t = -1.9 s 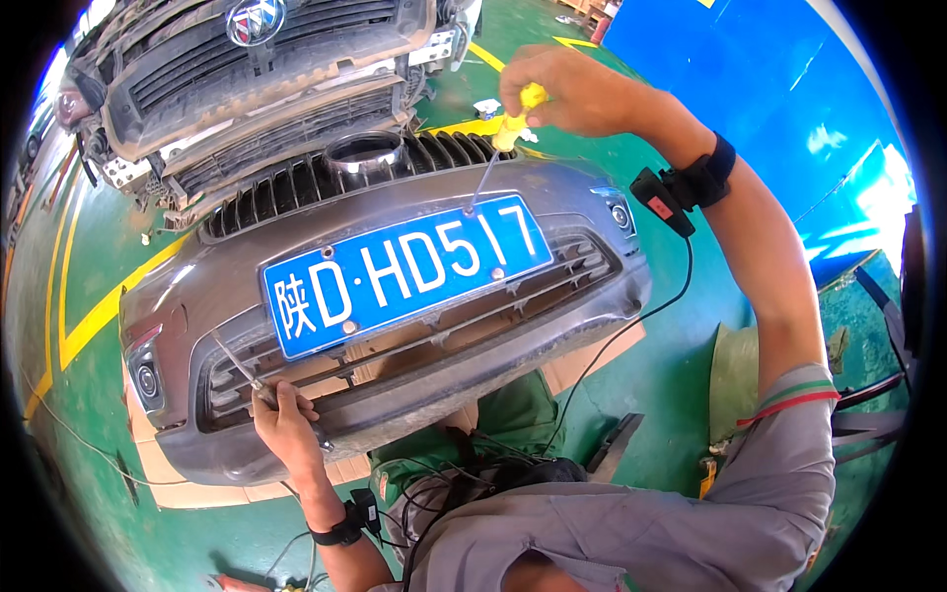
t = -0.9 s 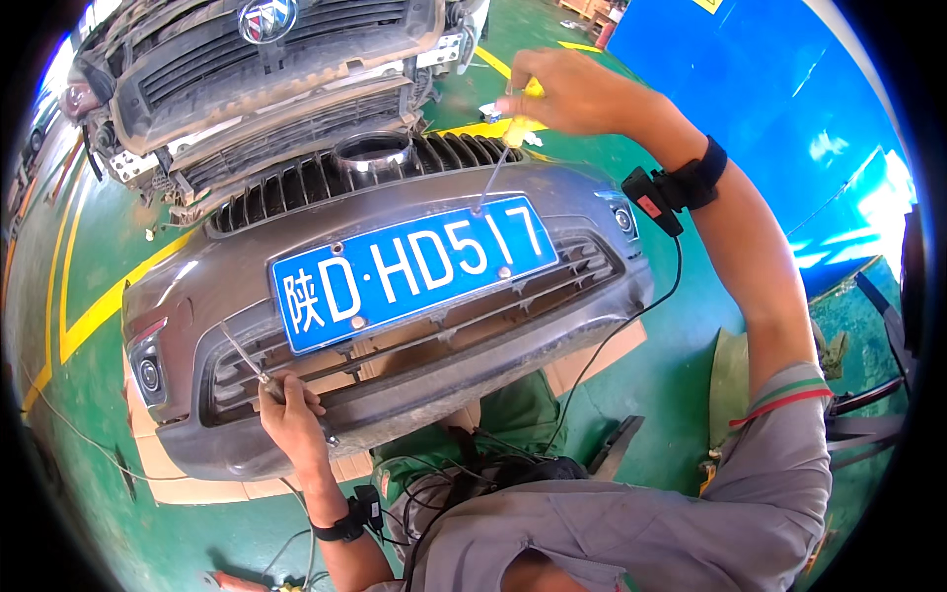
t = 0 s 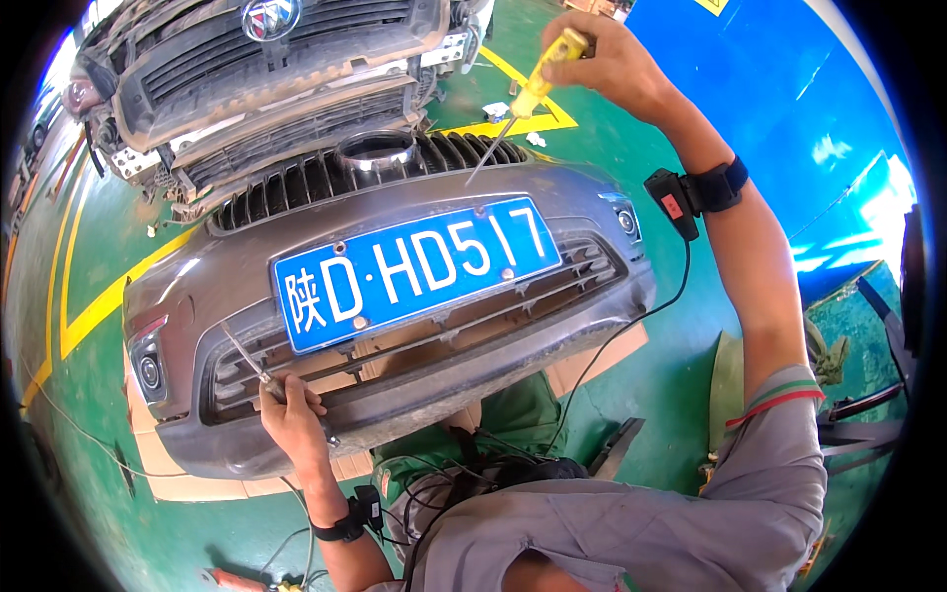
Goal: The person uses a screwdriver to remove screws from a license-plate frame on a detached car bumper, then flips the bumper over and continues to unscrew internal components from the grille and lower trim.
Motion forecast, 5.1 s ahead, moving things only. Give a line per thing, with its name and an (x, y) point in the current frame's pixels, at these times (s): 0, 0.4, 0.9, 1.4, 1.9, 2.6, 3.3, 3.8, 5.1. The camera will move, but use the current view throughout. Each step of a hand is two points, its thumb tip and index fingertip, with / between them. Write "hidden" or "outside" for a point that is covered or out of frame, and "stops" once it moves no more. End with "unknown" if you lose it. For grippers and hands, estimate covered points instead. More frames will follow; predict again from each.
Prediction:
yellow-handled screwdriver: (525, 104) (472, 134) (354, 175) (348, 176) (325, 182) (332, 177) (335, 169) (337, 168) (325, 169)
dark-handled flat screwdriver: (260, 373) (263, 374) (266, 377) (266, 375) (267, 377) (268, 380) (285, 371) (292, 374) (287, 382)
left hand: (289, 377)/(296, 379) (293, 377)/(296, 380) (294, 378)/(300, 382) (294, 377)/(300, 382) (294, 378)/(301, 382) (296, 378)/(301, 381) (307, 380)/(307, 377) (314, 387)/(313, 382) (311, 392)/(311, 384)
right hand: (543, 69)/(550, 51) (478, 66)/(494, 77) (346, 129)/(385, 94) (333, 141)/(349, 115) (299, 134)/(323, 113) (304, 118)/(326, 100) (304, 86)/(315, 101) (322, 82)/(318, 111) (298, 98)/(324, 129)

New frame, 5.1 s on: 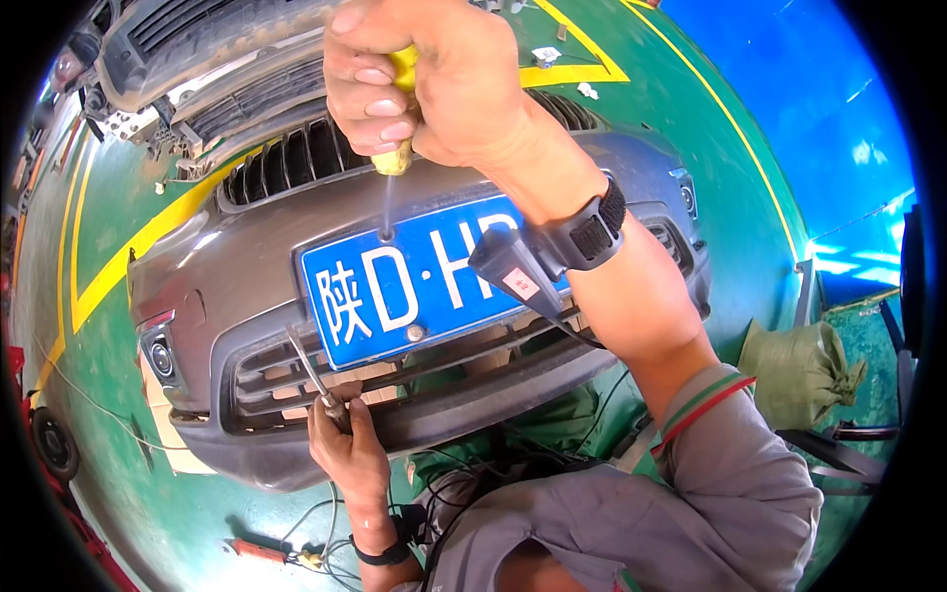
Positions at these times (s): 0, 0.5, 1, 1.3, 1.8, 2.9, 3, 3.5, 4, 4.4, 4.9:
yellow-handled screwdriver: (392, 152) (362, 151) (336, 163) (327, 161) (309, 163) (378, 188) (375, 164) (359, 146) (353, 181) (361, 155) (364, 157)
dark-handled flat screwdriver: (324, 394) (329, 398) (330, 391) (331, 394) (322, 380) (344, 373) (346, 376) (331, 379) stops
right hand: (340, 23)/(389, 80) (325, 48)/(376, 100) (313, 40)/(388, 107) (266, 35)/(299, 20) (254, 34)/(274, 88) (333, 4)/(402, 83) (296, 36)/(326, 61) outside/(339, 52) (283, 32)/(367, 89) outside/(329, 46) outside/(330, 13)

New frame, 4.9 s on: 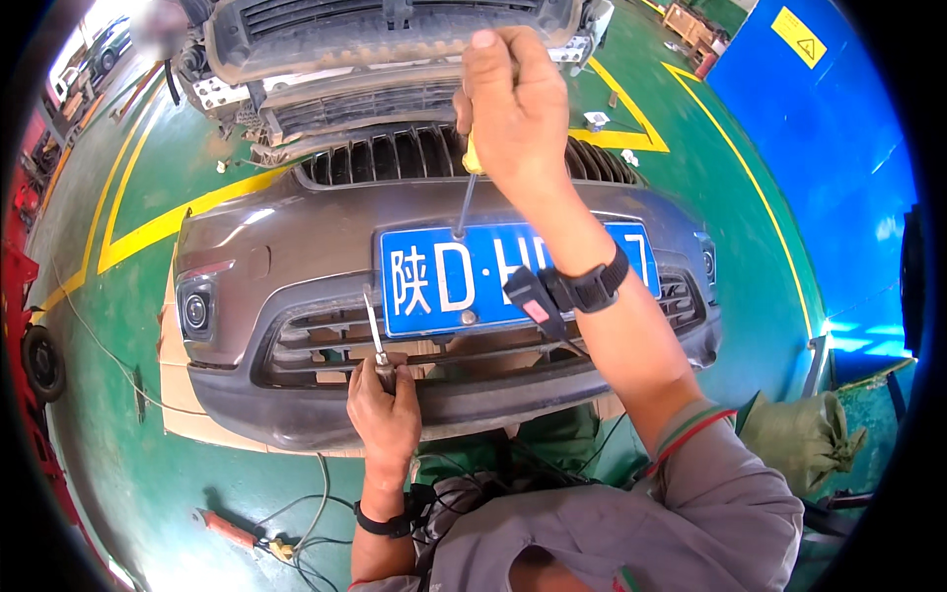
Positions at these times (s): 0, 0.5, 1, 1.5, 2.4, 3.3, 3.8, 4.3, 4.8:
yellow-handled screwdriver: (475, 158) (480, 151) (453, 159) (470, 161) (470, 150) (480, 154) (475, 151) (482, 161) (484, 161)
right hand: (463, 40)/(468, 61) (470, 47)/(473, 55) (414, 76)/(424, 95) (442, 62)/(484, 101) (455, 57)/(457, 76) (486, 49)/(479, 68) (469, 61)/(452, 78) (462, 65)/(492, 116) (481, 47)/(502, 94)

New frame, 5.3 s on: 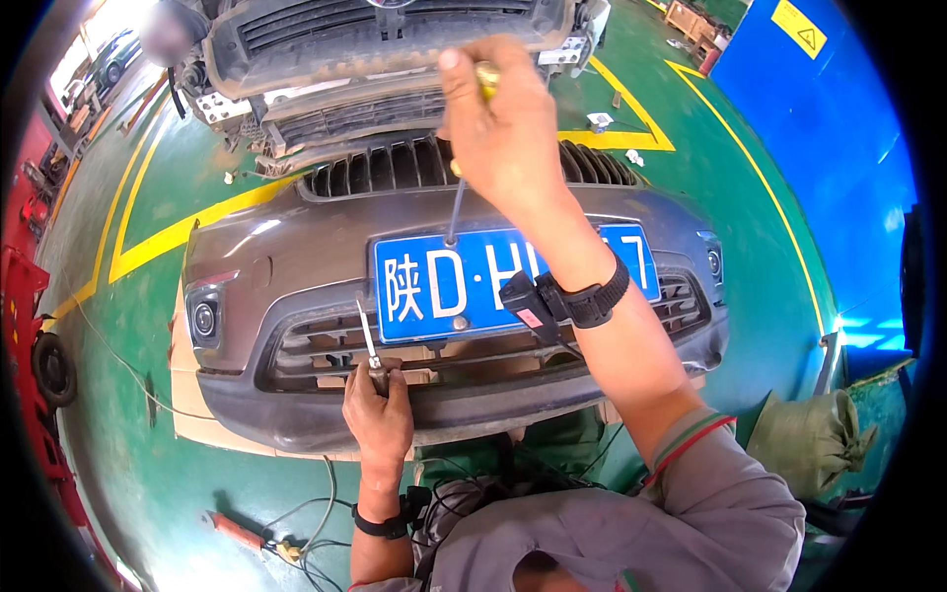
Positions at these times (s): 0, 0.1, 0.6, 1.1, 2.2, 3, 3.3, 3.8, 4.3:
yellow-handled screwdriver: (463, 166) (476, 161) (464, 165) (456, 169) (474, 170) (442, 171) (462, 160) (458, 171) (454, 181)
dark-handled flat screwdriver: (373, 358) (373, 358) (373, 361) (374, 363) (456, 311) (480, 270) stops
left hand: (393, 373)/(392, 369) (391, 373)/(392, 369) (393, 376)/(391, 371) (389, 375)/(389, 371) (440, 321)/(433, 310) (440, 216)/(417, 185) (467, 116)/(476, 98) (479, 115)/(467, 102) (467, 102)/(465, 112)
right hand: (447, 61)/(461, 73) (473, 46)/(475, 79) (438, 70)/(456, 77) (422, 79)/(430, 102) (405, 101)/(422, 137) (396, 97)/(416, 87) (422, 80)/(440, 54) (413, 85)/(427, 94) (377, 94)/(410, 101)

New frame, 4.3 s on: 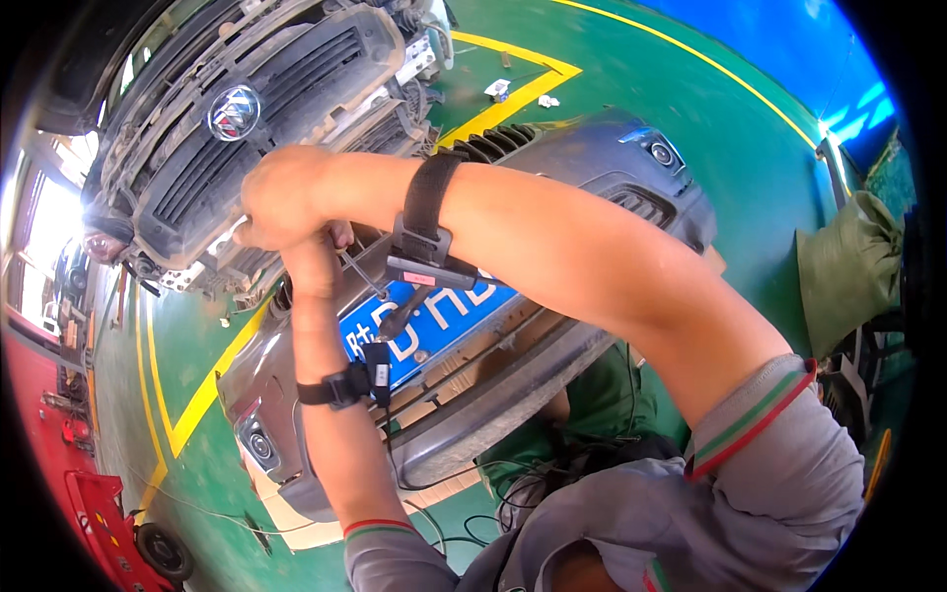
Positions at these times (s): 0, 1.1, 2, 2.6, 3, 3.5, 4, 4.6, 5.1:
yellow-handled screwdriver: (342, 255) hidden (317, 261) (317, 255) (289, 271) (254, 291) (312, 281) (272, 225) hidden
left hand: (316, 189)/(323, 195) (335, 228)/(330, 222) (386, 288)/(380, 280) (379, 290)/(377, 284) (379, 290)/(368, 283) (376, 293)/(369, 290) (384, 291)/(380, 283) (387, 291)/(380, 289) (377, 292)/(372, 288)
right hand: (243, 241)/(274, 222) (234, 215)/(258, 217) (236, 251)/(259, 263) (229, 243)/(257, 254) (237, 244)/(259, 230) (228, 296)/(242, 266) (236, 230)/(271, 253) (233, 227)/(255, 239) (239, 214)/(252, 207)

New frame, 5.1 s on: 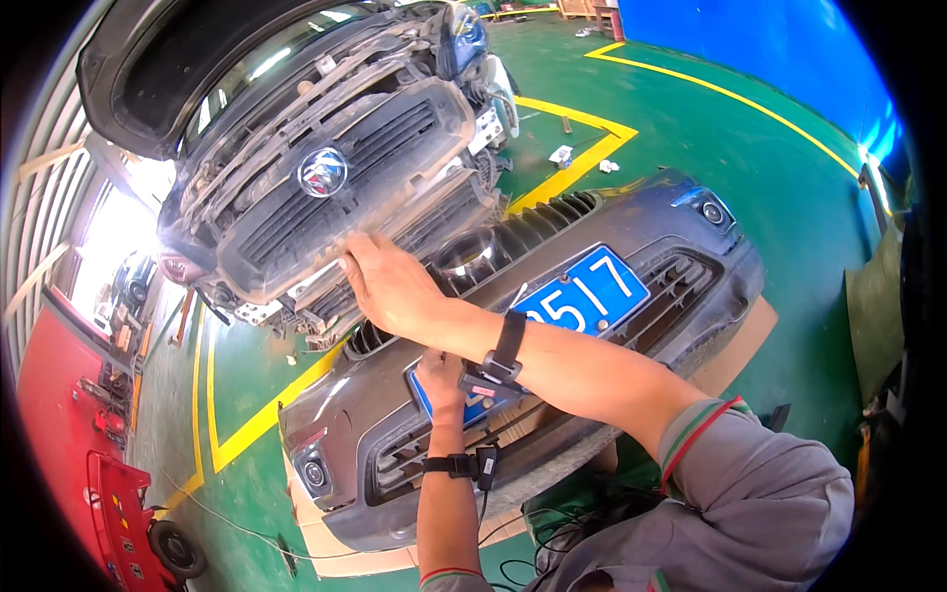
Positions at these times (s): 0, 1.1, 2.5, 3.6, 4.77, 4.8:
left hand: (454, 344)/(449, 341) (460, 336)/(457, 334) (458, 333)/(452, 331) (444, 288)/(444, 277) (429, 294)/(427, 285) (429, 293)/(425, 285)
right hand: (346, 263)/(355, 258) (358, 260)/(380, 258) (354, 272)/(367, 267) (355, 269)/(373, 288) (341, 286)/(372, 286) (340, 281)/(371, 280)

